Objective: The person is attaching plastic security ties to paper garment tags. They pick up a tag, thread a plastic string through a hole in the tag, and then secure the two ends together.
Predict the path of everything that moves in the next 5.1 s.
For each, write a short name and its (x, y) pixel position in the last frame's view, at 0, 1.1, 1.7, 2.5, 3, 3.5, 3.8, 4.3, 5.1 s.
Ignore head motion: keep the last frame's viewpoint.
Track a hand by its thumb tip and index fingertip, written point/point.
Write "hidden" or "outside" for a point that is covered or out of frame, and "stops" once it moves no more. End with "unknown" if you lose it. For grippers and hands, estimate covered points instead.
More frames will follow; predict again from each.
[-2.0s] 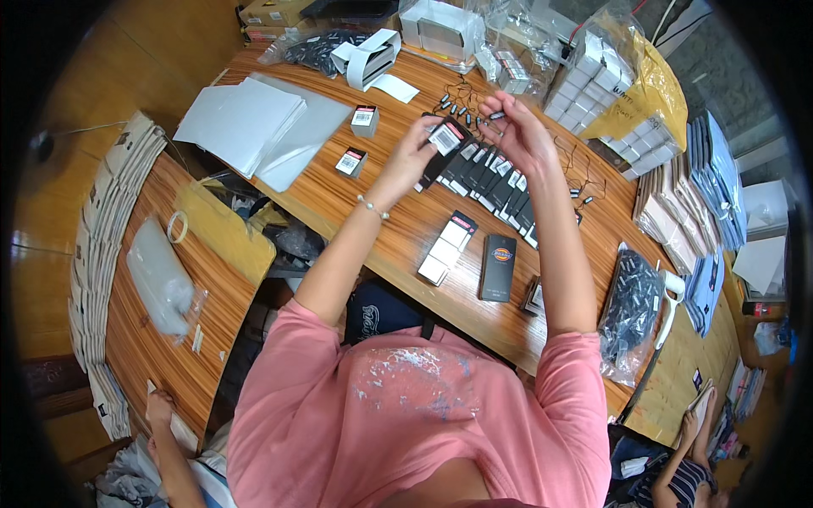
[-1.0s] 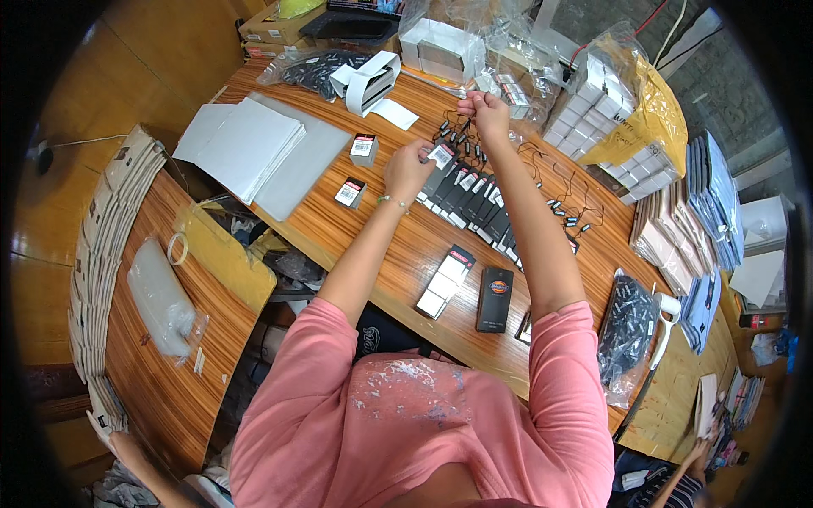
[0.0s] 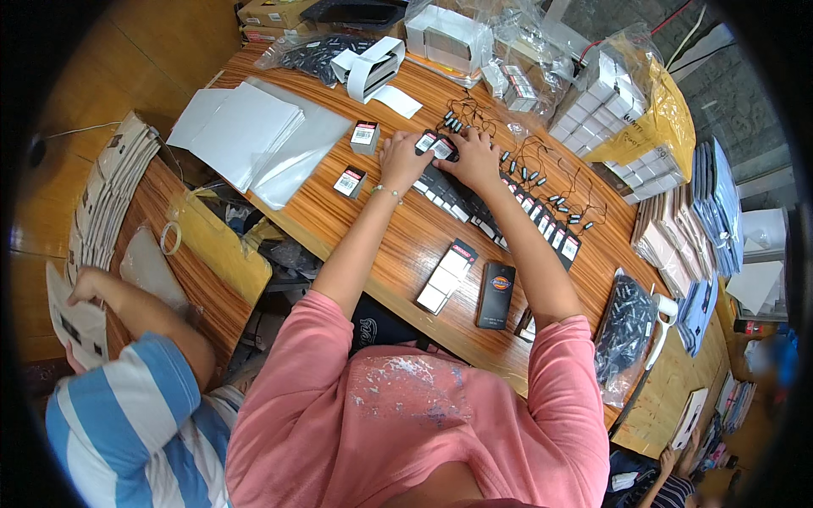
black Dickies logo garment tag: (495, 295) (495, 295) (495, 295) (497, 303) (516, 320) (517, 321) (514, 325) (507, 336) (545, 374)
small barcode tag with red stripe: (527, 325) (527, 325) (537, 319) (536, 319) (526, 320) (522, 314) (520, 314) (513, 326) (553, 369)
left hand: (431, 152)/(419, 137) (485, 297)/(495, 261) (485, 302)/(503, 269) (505, 294)/(508, 281) (524, 310)/(521, 301) (518, 309)/(525, 285) (514, 310)/(521, 292) (510, 321)/(516, 303) (554, 361)/(560, 352)
right hand: (438, 165)/(454, 138) (539, 321)/(549, 303) (539, 319)/(548, 306) (538, 316)/(542, 302) (527, 319)/(543, 302) (570, 344)/(577, 337) (603, 389)/(605, 386) (617, 386)/(616, 387) (592, 332)/(591, 334)

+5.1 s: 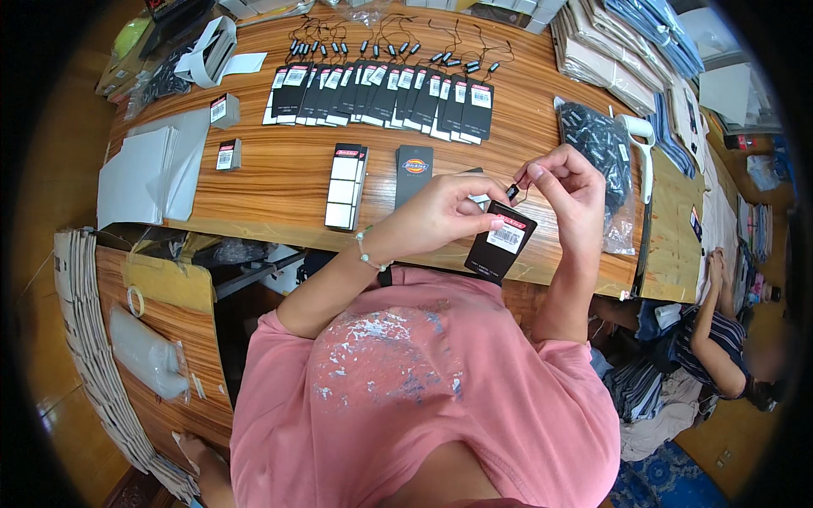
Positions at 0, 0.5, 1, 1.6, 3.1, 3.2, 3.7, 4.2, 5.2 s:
black Dickies logo garment tag: (500, 243) (494, 235) (484, 226) (466, 191) (417, 155) (418, 156) (430, 155) (431, 160) (449, 159)
small barcode tag with red stripe: (507, 232) (499, 223) (487, 205) (455, 166) (421, 145) (422, 147) (428, 150) (436, 156) (449, 156)
black string tie with plastic lock: (513, 192) (500, 174) (473, 151) (426, 127) (467, 178) (459, 186) (445, 185) (445, 191) (448, 193)
left hand: (501, 222)/(507, 208) (488, 212)/(497, 193) (469, 197)/(480, 170) (436, 162)/(445, 133) (411, 150)/(411, 120) (412, 150)/(405, 118) (421, 150)/(420, 125) (433, 161)/(440, 136) (442, 166)/(445, 141)
right hand: (534, 167)/(534, 170) (541, 163)/(544, 151) (485, 192)/(480, 170) (555, 198)/(551, 180) (507, 153)/(509, 139) (487, 153)/(488, 140) (448, 144)/(455, 135) (456, 146)/(471, 136) (460, 153)/(476, 137)

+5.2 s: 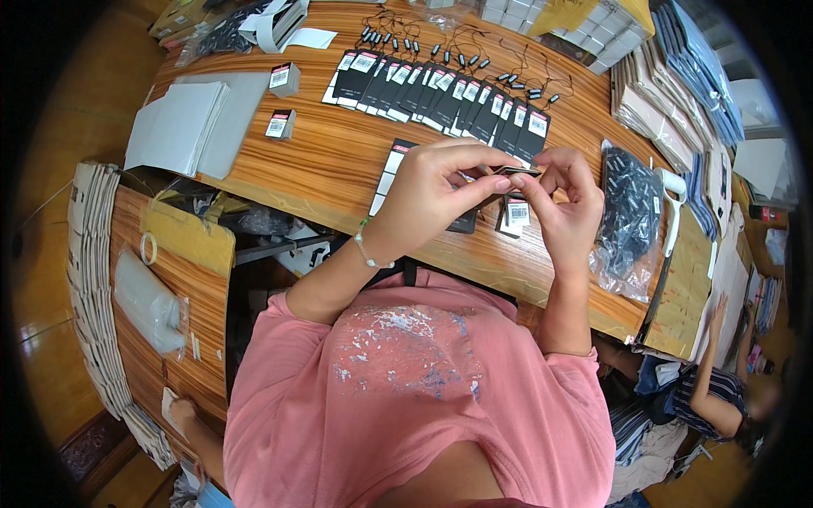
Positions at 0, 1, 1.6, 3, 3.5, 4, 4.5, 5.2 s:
black Dickies logo garment tag: (508, 179) (496, 190) (488, 214) (479, 198) (468, 200) (455, 207) (462, 196) (469, 174)
small barcode tag with red stripe: (512, 177) (502, 189) (499, 208) hidden hidden hidden hidden (477, 169)
black string tie with plastic lock: (502, 211) (537, 172) (534, 176) (496, 153) (499, 155) (485, 189) (494, 148) (502, 146)
left hand: (505, 184)/(512, 162) (492, 188)/(496, 173) (490, 191)/(502, 158) (466, 168)/(475, 151) (473, 171)/(479, 161) (466, 171)/(484, 159) (460, 171)/(481, 157) (471, 147)/(471, 136)
right hand: (521, 176)/(538, 164) (599, 141)/(578, 146) (621, 144)/(596, 126) (499, 162)/(515, 145) (503, 163)/(519, 140) (506, 161)/(516, 135) (506, 161)/(500, 134) (562, 133)/(554, 124)

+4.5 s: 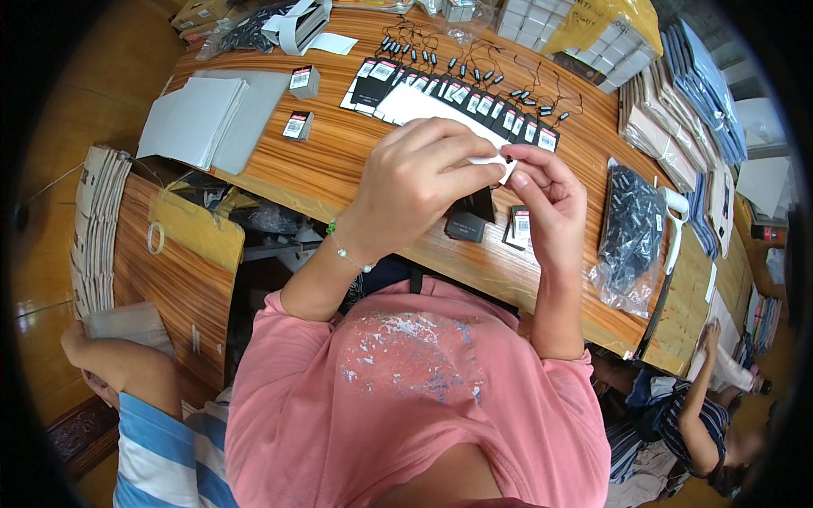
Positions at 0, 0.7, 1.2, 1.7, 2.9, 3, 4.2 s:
black Dickies logo garment tag: (475, 203) (482, 184) (481, 203) (498, 228) (482, 156) (482, 158) (479, 214)
small barcode tag with red stripe: hidden (489, 180) (512, 173) (524, 185) (497, 149) (494, 153) (482, 207)
black string tie with plastic lock: (507, 160) (515, 159) (543, 153) (553, 163) (521, 162) (522, 162) (484, 147)
left hand: (474, 179)/(495, 167) (485, 158)/(485, 148) (502, 209)/(497, 169) (496, 202)/(504, 176) (472, 147)/(486, 139) (469, 142)/(483, 134) (479, 149)/(475, 127)
right hand: (518, 173)/(513, 147) (572, 148)/(564, 140) (603, 142)/(596, 134) (613, 150)/(605, 142) (611, 168)/(606, 158) (609, 168)/(604, 158) (521, 174)/(529, 157)

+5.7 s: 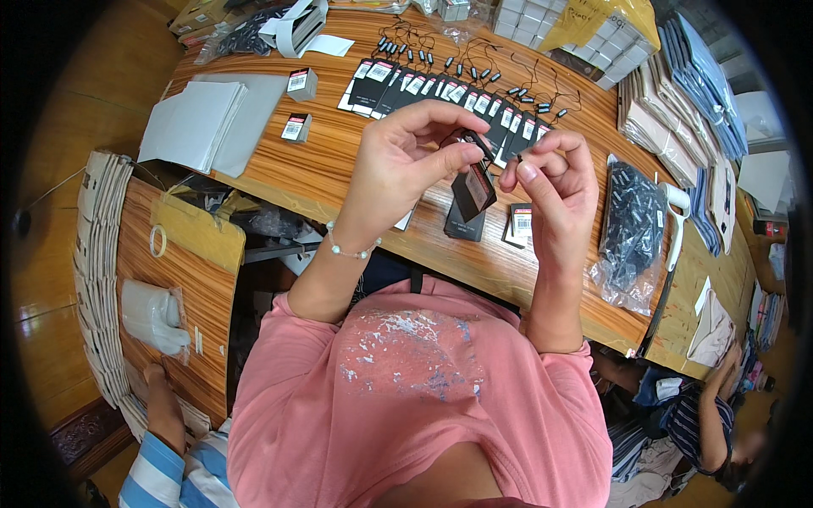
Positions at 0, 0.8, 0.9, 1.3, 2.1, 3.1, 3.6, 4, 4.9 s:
black Dickies logo garment tag: (473, 189) (470, 185) (471, 195) (472, 193) (469, 214) (476, 235) (477, 222) (481, 225) (488, 211)
small barcode tag with red stripe: (479, 185) (475, 188) (475, 194) (477, 193) (472, 213) (479, 234) (481, 223) (486, 225) (490, 212)
black string tie with plastic lock: (480, 145) (481, 158) (483, 160) (484, 164) (483, 183) (501, 208) (498, 203) (500, 206) (486, 184)
left hand: (478, 152)/(479, 123) (474, 168)/(480, 141) (474, 171)/(479, 144) (481, 174)/(484, 144) (477, 188)/(486, 168) (487, 217)/(486, 193) (487, 214)/(481, 180) (489, 218)/(485, 188) (483, 193)/(485, 165)
right hand: (523, 167)/(536, 145) (507, 173)/(516, 153) (506, 175)/(516, 155) (507, 180)/(518, 158) (500, 196)/(514, 179) (502, 215)/(513, 205) (509, 213)/(517, 197) (511, 215)/(517, 202) (528, 198)/(520, 164)

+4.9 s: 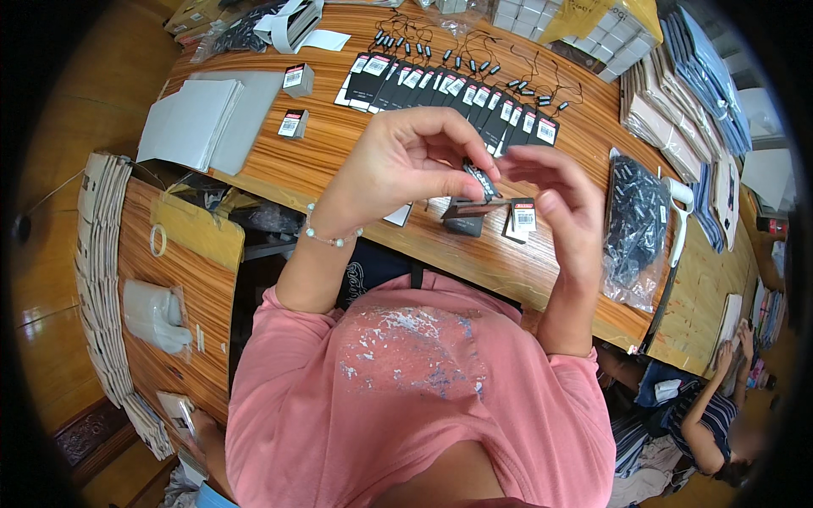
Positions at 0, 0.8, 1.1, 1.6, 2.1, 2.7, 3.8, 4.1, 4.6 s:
black Dickies logo garment tag: (484, 208) (470, 160) (479, 138) (484, 142) (479, 156) (486, 147) (478, 195) (487, 205) (483, 197)
small barcode tag with red stripe: (486, 210) (467, 151) (474, 137) (480, 141) (477, 147) (483, 148) (490, 195) (491, 203) (487, 197)
black string tie with plastic lock: (481, 180) (421, 105) (428, 115) (439, 129) (437, 123) (447, 137) (445, 157) (444, 151) (453, 184)
left hand: (479, 190)/(480, 161) (427, 110)/(430, 85) (427, 117)/(432, 93) (439, 135)/(448, 122) (430, 118)/(428, 106) (440, 130)/(439, 127) (439, 152)/(432, 156) (435, 142)/(427, 143) (444, 164)/(438, 170)
right hand: (526, 194)/(517, 159) (470, 147)/(469, 114) (480, 138)/(479, 114) (481, 143)/(481, 121) (478, 146)/(481, 130) (484, 154)/(487, 143) (480, 202)/(507, 189) (476, 234)/(498, 186) (468, 239)/(476, 149)

